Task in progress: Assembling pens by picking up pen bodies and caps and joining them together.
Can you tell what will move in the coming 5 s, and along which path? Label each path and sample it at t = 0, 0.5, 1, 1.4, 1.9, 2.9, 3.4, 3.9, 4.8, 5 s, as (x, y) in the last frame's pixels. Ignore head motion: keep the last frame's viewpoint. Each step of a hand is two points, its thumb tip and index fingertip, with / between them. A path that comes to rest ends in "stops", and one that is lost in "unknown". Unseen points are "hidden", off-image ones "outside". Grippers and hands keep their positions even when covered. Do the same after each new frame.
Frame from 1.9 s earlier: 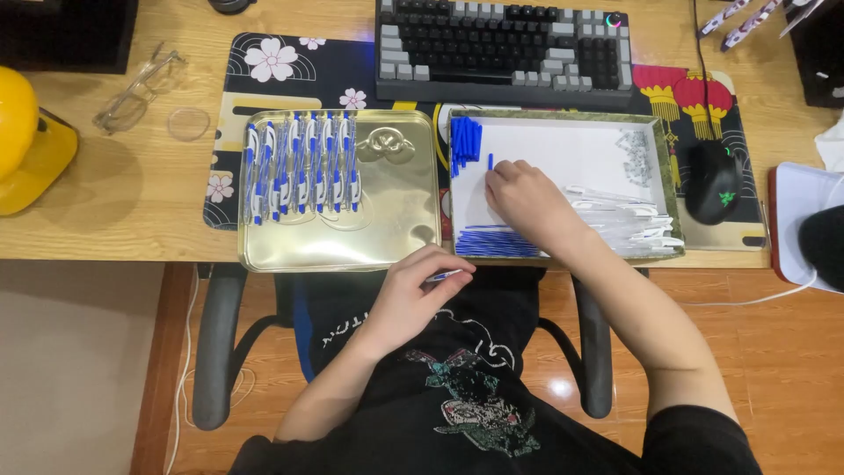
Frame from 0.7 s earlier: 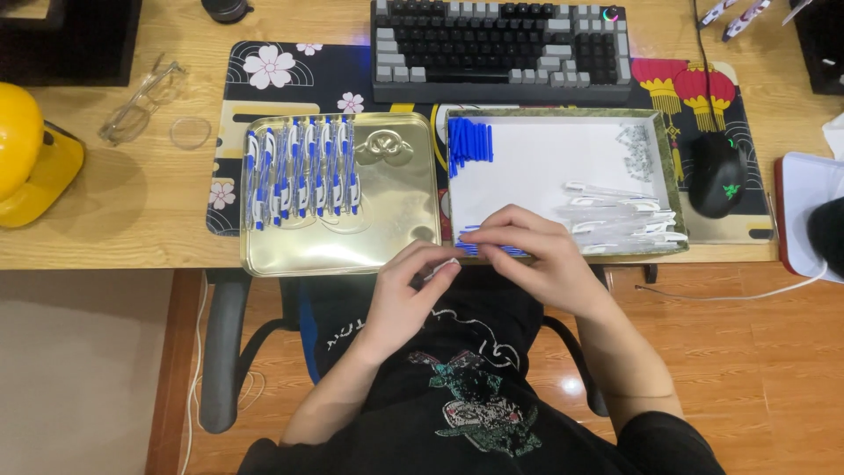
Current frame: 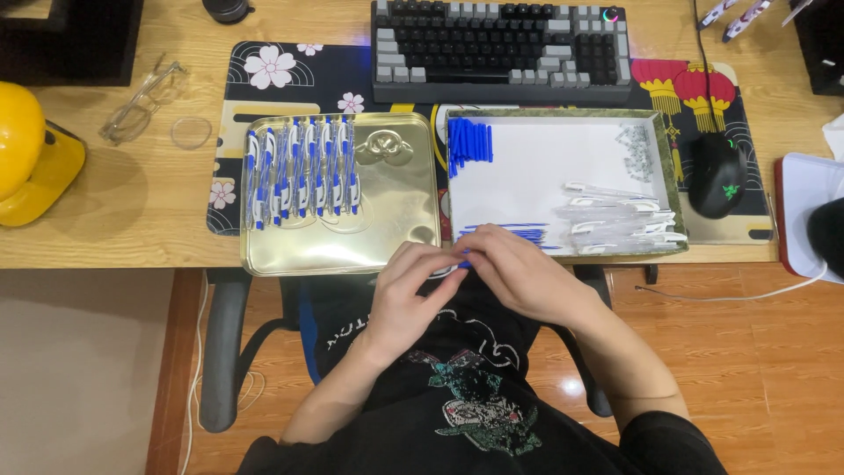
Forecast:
clear pen barrel with white clip: (443, 272) (441, 272) (440, 272) (486, 327) hidden hidden hidden (470, 322) (392, 198) (402, 196)
blue pen plunger cap: (464, 264) (462, 266) (462, 262) (498, 327) hidden hidden hidden (477, 323) (406, 183) (413, 188)
black computer mouse: (717, 174) (717, 174) (717, 174) (733, 151) (763, 152) (721, 155) (712, 160) stops
left hand: (463, 270)/(464, 259) (464, 270)/(464, 256) (462, 273)/(463, 256) (515, 340)/(488, 342) (443, 274)/(441, 272) (450, 269)/(445, 254) (459, 281)/(472, 262) (504, 325)/(484, 325) (384, 219)/(388, 193) (393, 223)/(400, 194)
right hand: (469, 256)/(452, 247) (465, 249)/(444, 218) (496, 230)/(496, 170) (754, 125)/(760, 122) (734, 156)/(769, 129) (699, 160)/(728, 134) (704, 161)/(729, 138) (703, 164)/(733, 140) (703, 167)/(722, 145) (704, 167)/(722, 144)

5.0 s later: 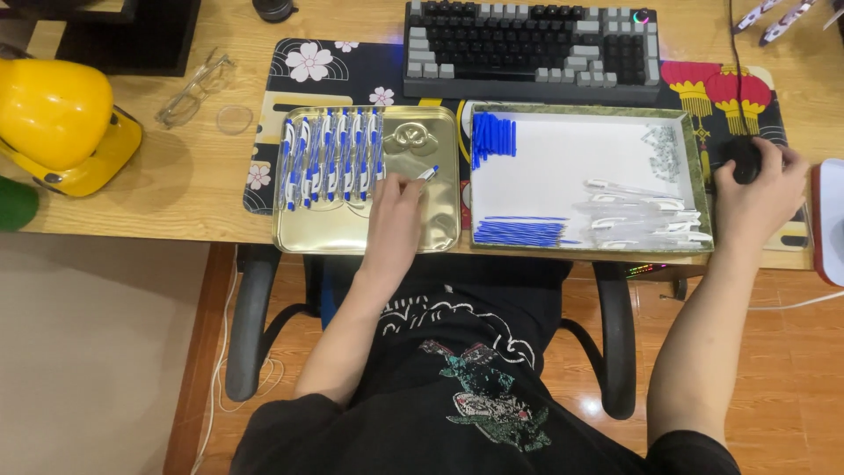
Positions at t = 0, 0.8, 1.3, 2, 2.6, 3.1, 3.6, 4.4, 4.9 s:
clear pen barrel with white clip: (423, 177) (396, 137) (389, 127) (387, 124) (389, 151) stops
blue pen plunger cap: (434, 169) (406, 133) (390, 113) stops
clear pen barrel with white clip: (629, 189) (629, 189) (629, 189) (629, 189) (627, 184) (566, 230) (499, 253) stops
left hand: (414, 206)/(422, 177) (385, 173)/(394, 159) (386, 155)/(389, 154) (408, 151)/(394, 140) (452, 240)/(460, 225) (486, 259)/(497, 243) stops
right hand: (733, 166)/(753, 142) (731, 164)/(753, 141) (730, 165)/(750, 140) (733, 154)/(771, 133) (606, 178)/(610, 175) (567, 222)/(570, 208) (543, 203)/(535, 186) (660, 130)/(650, 131) (658, 146)/(662, 163)

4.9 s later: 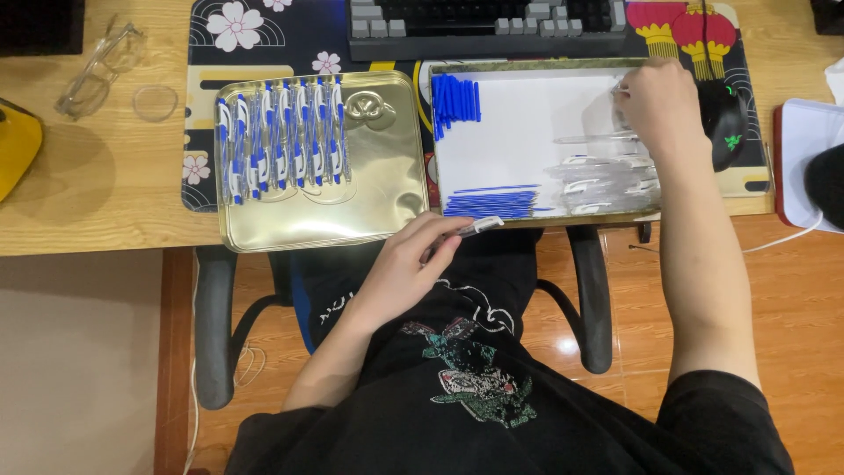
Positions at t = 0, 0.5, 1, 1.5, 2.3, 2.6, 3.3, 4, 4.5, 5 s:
clear pen barrel with white clip: (472, 228) (465, 235) (453, 231) (445, 221) (446, 224) (446, 220) (441, 218) (421, 227) stops
thin blue ink refill: hidden hidden hidden hidden hidden hidden (487, 177) (504, 149) (485, 183) (466, 195)
left hand: (456, 242)/(472, 221) (459, 248)/(471, 223) (454, 242)/(456, 225) (445, 230)/(446, 216) (451, 230)/(452, 216) (447, 230)/(449, 213) (444, 227)/(447, 207) (440, 224)/(441, 217) (433, 221)/(436, 213) (434, 220)/(436, 207)
right hand: (628, 96)/(632, 113) (615, 87)/(617, 86) (479, 221)/(468, 217) (477, 216)/(469, 214) (471, 215)/(466, 209) (482, 178)/(484, 162) (509, 187)/(517, 182) (502, 171)/(508, 94) (502, 174)/(527, 144) (484, 190)/(506, 167)

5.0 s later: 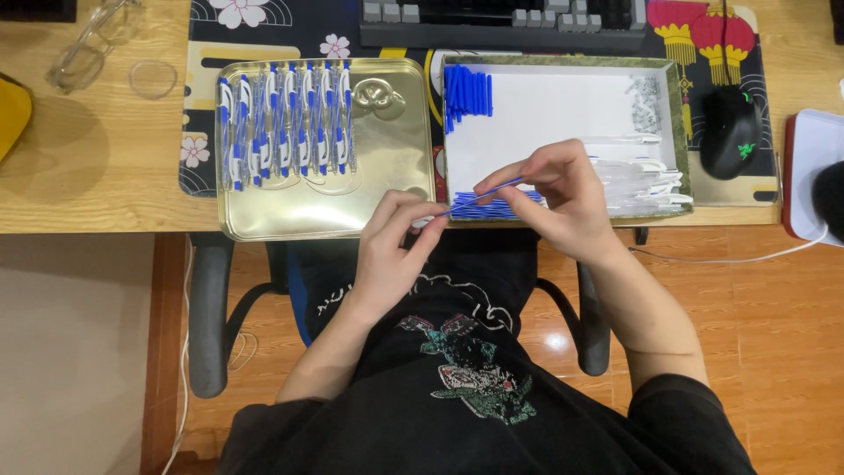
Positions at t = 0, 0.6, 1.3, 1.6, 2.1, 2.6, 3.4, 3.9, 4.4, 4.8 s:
clear pen barrel with white clip: (423, 222) (426, 222) (432, 227) (426, 220) (435, 230) (430, 229) (428, 226) (428, 239) (417, 266) (446, 257)
blue pen plunger cap: hidden (490, 94) (507, 143) (482, 178) (466, 221) (462, 216) (450, 226) (444, 232) (453, 243) (461, 252)
left hand: (443, 220)/(446, 207) (446, 219)/(449, 207) (455, 228)/(457, 216) (447, 219)/(450, 204) (456, 229)/(460, 214) (449, 225)/(454, 212) (441, 226)/(447, 210) (451, 240)/(452, 224) (452, 255)/(449, 262) (465, 263)/(473, 224)
right hand: (499, 193)/(525, 170) (515, 130)/(491, 99) (518, 150)/(516, 136) (481, 181)/(476, 175) (472, 228)/(462, 223) (470, 220)/(462, 211) (445, 252)/(427, 197) (475, 258)/(461, 189) (501, 237)/(478, 215) (517, 229)/(494, 203)

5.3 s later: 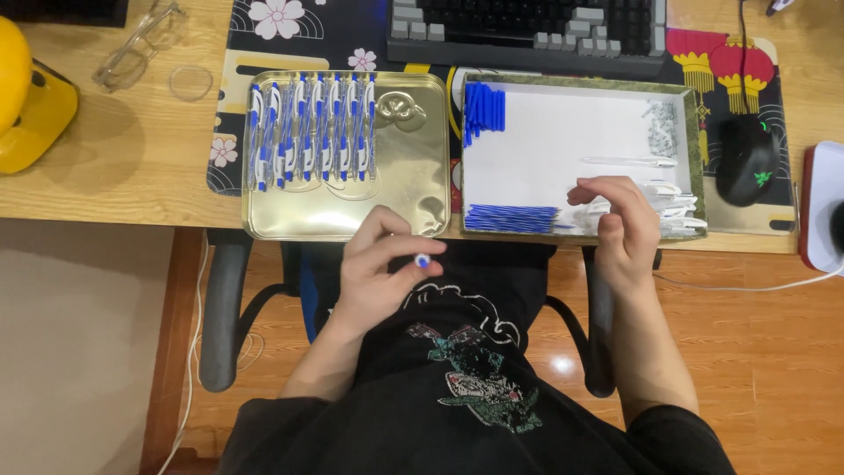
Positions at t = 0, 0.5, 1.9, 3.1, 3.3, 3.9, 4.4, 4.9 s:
clear pen barrel with white clip: (421, 261) (430, 171) (377, 119) (382, 129) stops
blue pen plunger cap: (423, 263) (402, 205) hidden (383, 178) stops
clear pen barrel with white clip: hidden hidden hidden (552, 202) (519, 231) (503, 214) (470, 225) (425, 257)
left hand: (444, 264)/(441, 245) (428, 195)/(419, 187) (412, 174)/(390, 146) (464, 240)/(467, 201) (465, 249)/(477, 221) (461, 239)/(473, 216) (463, 241)/(472, 226) (418, 237)/(433, 237)
right hand: (611, 219)/(577, 184) (668, 406)/(633, 331) (537, 223)/(536, 207) (561, 217)/(560, 208) (535, 235)/(527, 225) (539, 149)/(538, 115) (520, 153)/(514, 119) (523, 155)/(513, 122)

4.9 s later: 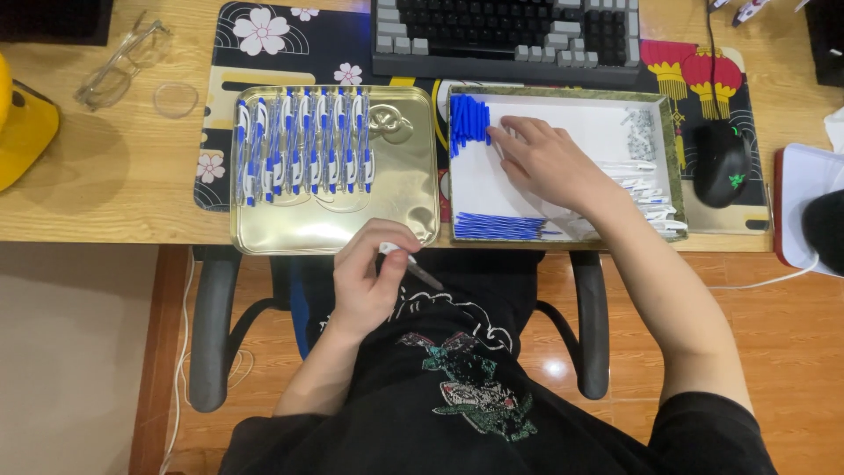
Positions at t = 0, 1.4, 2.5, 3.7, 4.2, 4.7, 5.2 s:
clear pen barrel with white clip: (411, 267) (419, 247) (431, 250) (428, 241) (426, 240) (424, 241) (417, 251)
thin blue ink refill: hidden hidden hidden hidden hidden (488, 200) (485, 224)
left hand: (404, 247)/(419, 246) (432, 253)/(440, 237) (441, 261)/(450, 233) (443, 248)/(441, 230) (437, 247)/(438, 231) (436, 242)/(445, 228) (442, 250)/(449, 241)
right hand: (505, 163)/(494, 131) (637, 110)/(639, 111) (712, 116)/(711, 114) (472, 215)/(479, 194) (492, 215)/(496, 209) (493, 217)/(469, 183) (528, 217)/(546, 213)

